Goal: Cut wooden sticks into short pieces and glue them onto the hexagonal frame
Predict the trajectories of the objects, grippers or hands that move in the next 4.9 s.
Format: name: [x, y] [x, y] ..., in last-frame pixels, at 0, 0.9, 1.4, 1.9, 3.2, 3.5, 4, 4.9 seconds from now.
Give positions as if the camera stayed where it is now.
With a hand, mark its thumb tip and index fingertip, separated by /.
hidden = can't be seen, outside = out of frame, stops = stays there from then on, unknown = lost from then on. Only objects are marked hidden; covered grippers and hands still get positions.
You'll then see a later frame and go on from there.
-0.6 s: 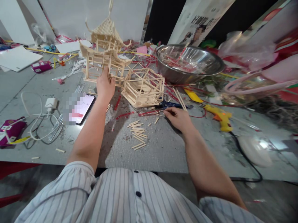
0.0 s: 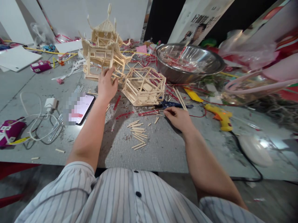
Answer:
wooden stick pagoda model: [103, 53] [104, 50] [104, 49] [102, 64] stops
yellow hot glue gun: [220, 115] [220, 115] [220, 115] [220, 115] [243, 110] [266, 89] [296, 70] [214, 76]
left hand: [116, 80]/[115, 69] [116, 82]/[113, 69] [117, 84]/[113, 69] [121, 94]/[116, 87] [137, 101]/[132, 95] [139, 97]/[136, 98] [132, 101]/[130, 106] [129, 108]/[125, 104]
right hand: [164, 112]/[162, 112] [164, 112]/[162, 112] [164, 112]/[161, 112] [163, 111]/[160, 111] [238, 116]/[247, 123] [243, 108]/[250, 106] [259, 96]/[261, 89] [195, 99]/[199, 88]

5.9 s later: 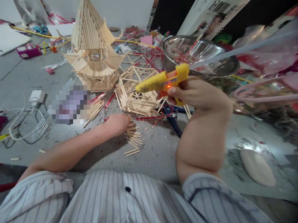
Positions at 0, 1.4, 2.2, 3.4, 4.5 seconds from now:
yellow hot glue gun: [165, 81] [158, 84] [159, 82] [162, 81] [182, 69]
short wooden stick: hidden hidden hidden [130, 124] [130, 87]
left hand: [130, 124]/[127, 124] [127, 125]/[127, 127] [127, 125]/[127, 127] [126, 124]/[125, 127] [129, 86]/[122, 93]
right hand: [157, 91]/[165, 97] [151, 93]/[166, 101] [153, 91]/[167, 100] [153, 91]/[169, 97] [175, 75]/[176, 85]

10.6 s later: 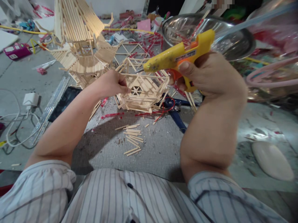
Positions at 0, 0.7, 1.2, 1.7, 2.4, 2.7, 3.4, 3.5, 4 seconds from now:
yellow hot glue gun: [181, 55] [193, 49] [193, 49] [196, 47] [197, 47] [183, 57] [174, 63] stops
short wooden stick: [122, 128] [122, 128] [122, 128] [122, 128] [125, 125] [125, 125] [115, 95] [112, 87] [114, 84]
left hand: [128, 91]/[121, 93] [131, 86]/[124, 90] [130, 86]/[124, 90] [120, 93]/[120, 96] [118, 124]/[119, 127] [116, 126]/[118, 127] [114, 101]/[111, 106] [113, 95]/[110, 96] [113, 92]/[111, 94]
right hand: [178, 65]/[174, 76] [189, 59]/[180, 72] [188, 59]/[181, 73] [192, 56]/[180, 70] [194, 56]/[184, 68] [182, 67]/[176, 77] [159, 72]/[173, 82] [160, 72]/[174, 81] [160, 73]/[172, 83]

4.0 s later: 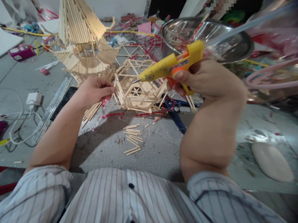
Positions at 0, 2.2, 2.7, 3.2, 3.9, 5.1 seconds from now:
yellow hot glue gun: [174, 65] [156, 78] [158, 76] stops
right hand: [160, 74]/[171, 83] [149, 89]/[163, 93] [150, 87]/[165, 91] [151, 89]/[164, 92] [151, 89]/[160, 90] [151, 89]/[165, 92]

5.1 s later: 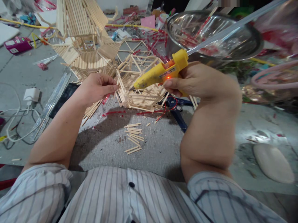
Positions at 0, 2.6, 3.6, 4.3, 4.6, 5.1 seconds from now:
yellow hot glue gun: [163, 72] [176, 61] [187, 52] [195, 48] stops
short wooden stick: [118, 82] hidden [130, 82] [134, 81] stops
right hand: [155, 86]/[170, 90] [165, 75]/[178, 79] [171, 68]/[182, 72] [181, 60]/[187, 72] [174, 62]/[186, 72] [188, 64]/[186, 72]

